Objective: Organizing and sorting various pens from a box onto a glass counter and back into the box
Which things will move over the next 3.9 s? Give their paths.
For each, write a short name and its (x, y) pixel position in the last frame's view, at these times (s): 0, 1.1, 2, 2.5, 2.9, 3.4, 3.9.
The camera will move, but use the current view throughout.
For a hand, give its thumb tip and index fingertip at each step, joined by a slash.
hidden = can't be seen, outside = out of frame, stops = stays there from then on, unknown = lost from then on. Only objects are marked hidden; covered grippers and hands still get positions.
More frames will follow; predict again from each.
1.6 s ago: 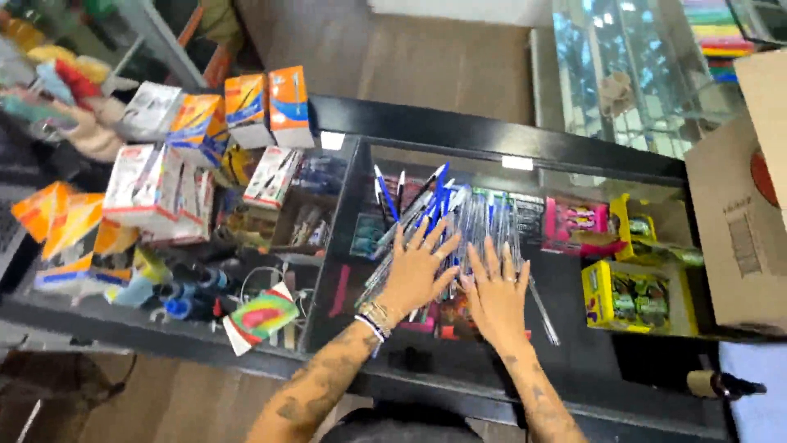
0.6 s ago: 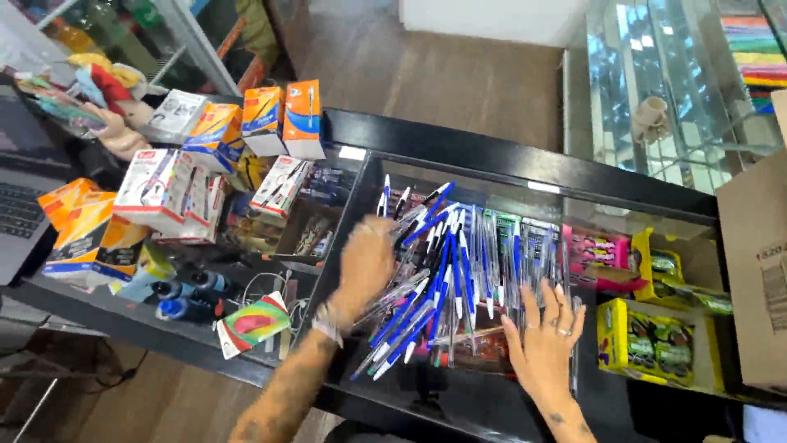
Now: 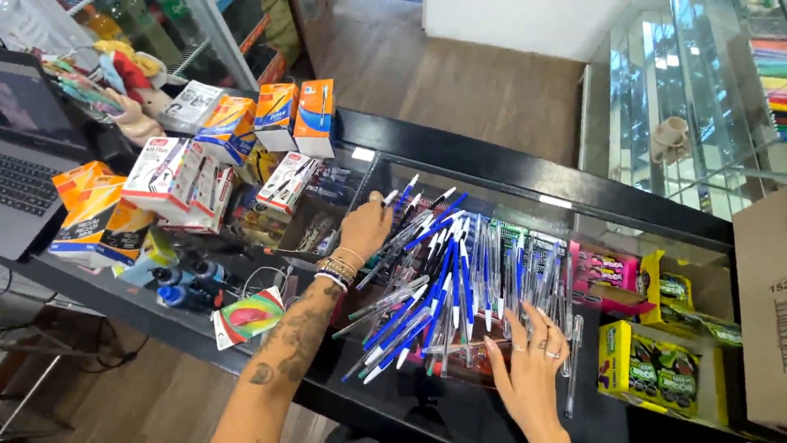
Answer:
bunch of black pens with white caps: (433, 252) (433, 252) (405, 248) (395, 250) (389, 263) (350, 254) (385, 280)
left hand: (389, 210)/(383, 207) (434, 190)/(422, 194) (399, 263)/(383, 259) (395, 264)/(383, 269) (382, 281)/(379, 279) (354, 260)/(356, 272) (425, 307)/(418, 280)
right hand: (491, 343)/(504, 312) (464, 337)/(463, 309) (443, 313)/(436, 287) (442, 287)/(459, 275) (413, 260)/(449, 259) (432, 246)/(452, 253) (402, 312)/(411, 273)

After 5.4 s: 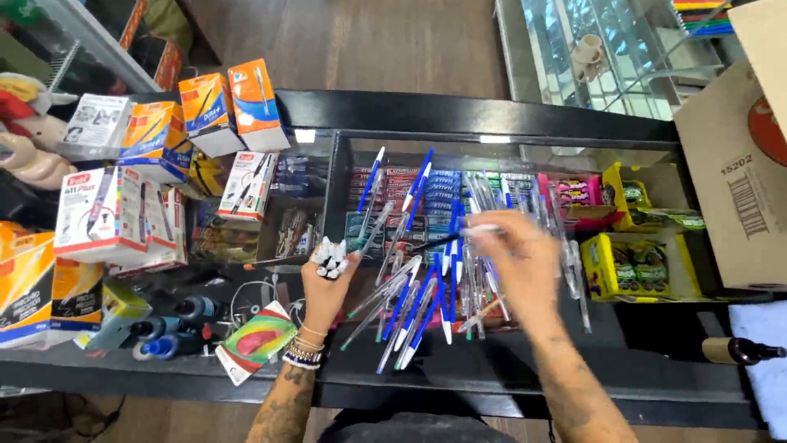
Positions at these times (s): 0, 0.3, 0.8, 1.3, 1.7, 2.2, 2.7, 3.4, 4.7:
bunch of black pens with white caps: (328, 261) (328, 255) (331, 161) (324, 155) (326, 167) stops
left hand: (360, 254)/(351, 263) (364, 255)/(352, 244) (338, 182)/(321, 162) (347, 159)/(313, 143) (384, 193)/(373, 184) (379, 192)/(372, 193) (426, 191)/(409, 192) (409, 179)/(429, 169) (447, 190)/(419, 196)
right hand: (476, 231)/(473, 221) (352, 230)/(344, 222) (443, 314)/(448, 280) (553, 350)/(566, 322) (565, 354)/(573, 328) (556, 356)/(558, 334) (563, 359)/(561, 339) (567, 361)/(565, 337) (480, 297)/(480, 273)

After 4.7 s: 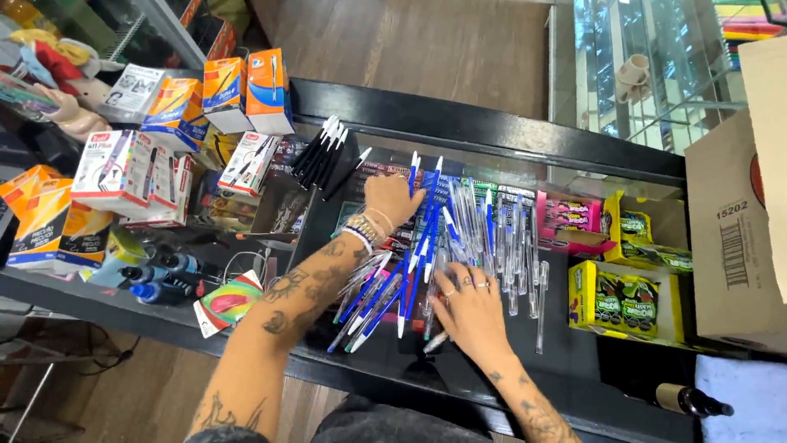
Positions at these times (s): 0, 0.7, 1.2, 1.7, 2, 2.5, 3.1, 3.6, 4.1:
bunch of blue pens with white caps: (391, 285) (384, 291) (374, 300) (302, 270) (316, 292) (325, 306) (350, 304) (372, 309) (363, 324)
left hand: (424, 192)/(399, 195) (362, 301)/(356, 292) (345, 301)/(338, 297) (299, 299)/(306, 279) (337, 321)/(315, 282) (323, 283)/(324, 317) (360, 288)/(380, 284) (384, 291)/(393, 297) (384, 301)/(389, 301)
right hand: (433, 299)/(437, 276) (389, 321)/(381, 314) (384, 303)/(377, 294) (374, 299)/(371, 295) (350, 308)/(346, 293) (428, 314)/(409, 301) (395, 332)/(390, 330) (422, 306)/(408, 294) (394, 345)/(395, 349)

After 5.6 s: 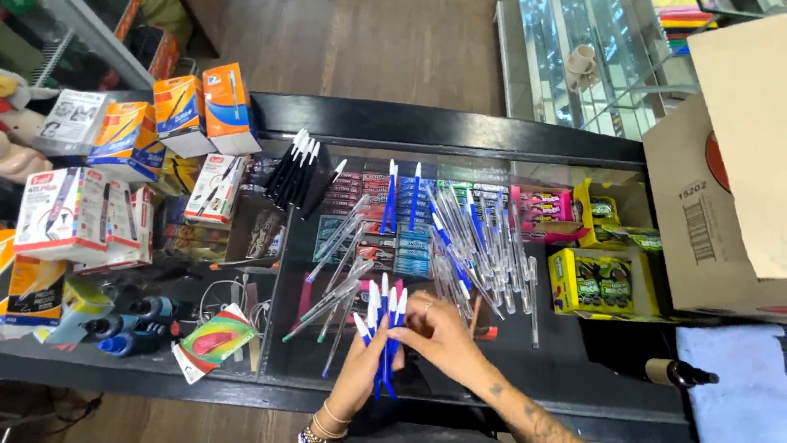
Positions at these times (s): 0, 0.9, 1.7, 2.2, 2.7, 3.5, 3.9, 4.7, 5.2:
bunch of blue pens with white caps: (385, 337) (379, 331) (379, 333) (373, 299) (390, 307) (393, 318) (402, 329) (406, 331) (412, 347)
left hand: (386, 318)/(399, 319) (385, 310)/(400, 319) (393, 316)/(398, 321) (389, 287)/(395, 278) (400, 290)/(407, 285) (395, 300)/(409, 290) (401, 303)/(418, 298) (413, 317)/(427, 313) (428, 355)/(432, 329)
right hand: (391, 328)/(398, 323) (448, 274)/(448, 243) (443, 268)/(451, 259) (459, 307)/(450, 278) (433, 327)/(434, 321) (444, 266)/(448, 252) (431, 256)/(435, 256) (480, 245)/(474, 243) (485, 206)/(499, 213)

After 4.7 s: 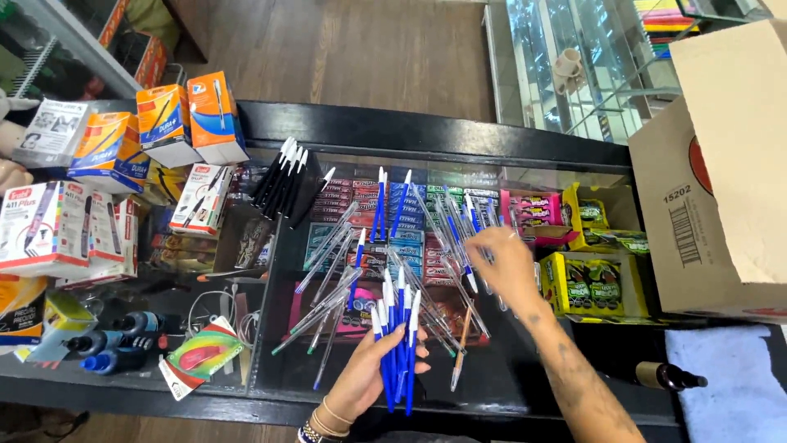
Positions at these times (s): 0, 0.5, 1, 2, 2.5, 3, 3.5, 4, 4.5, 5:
bunch of blue pens with white caps: (397, 342) (403, 359) (402, 357) (385, 361) (323, 346) (299, 316) (352, 263) (374, 180) (385, 167) (386, 168)
left hand: (404, 328)/(418, 323) (419, 367)/(424, 340) (406, 344)/(415, 335) (408, 360)/(416, 361) (343, 342)/(347, 332) (314, 303)/(321, 297) (379, 267)/(373, 262) (391, 190)/(374, 186) (389, 167)/(364, 165) (380, 195)/(364, 172)
right hand: (470, 253)/(464, 251) (474, 213)/(488, 220) (413, 332)/(421, 333) (446, 267)/(447, 267) (375, 291)/(361, 297) (375, 244)/(359, 241) (384, 257)/(372, 237) (384, 233)/(392, 195) (383, 212)/(393, 175) (405, 193)/(407, 169)

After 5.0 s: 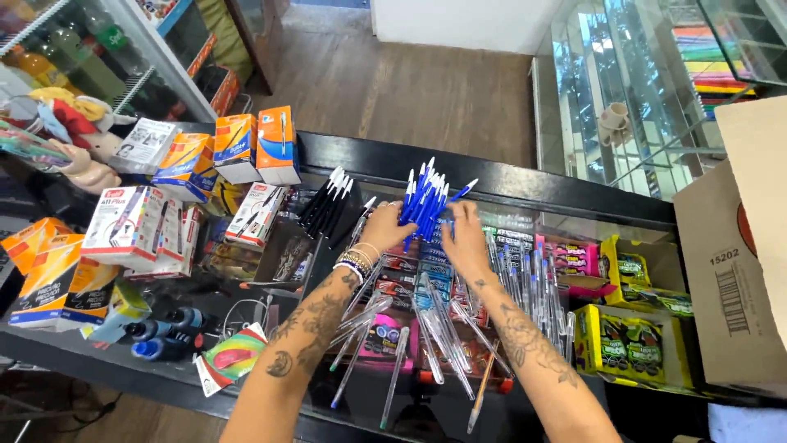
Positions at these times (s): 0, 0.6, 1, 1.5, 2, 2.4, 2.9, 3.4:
pile of clear pens: (523, 293) (523, 293) (523, 293) (523, 293) (517, 304) (513, 307) (514, 340) (500, 359)
left hand: (417, 227)/(404, 205) (357, 261)/(350, 239) (364, 248)/(362, 238) (385, 310)/(389, 282) (463, 288)/(462, 256) (491, 297)/(500, 279) (487, 355)/(497, 335) (468, 390)/(474, 352)
right hand: (442, 228)/(445, 206) (440, 225)/(441, 208) (440, 234)/(442, 215) (574, 281)/(575, 265) (594, 312)/(575, 287) (556, 301)/(551, 278) (566, 342)/(550, 312) (551, 404)/(564, 355)

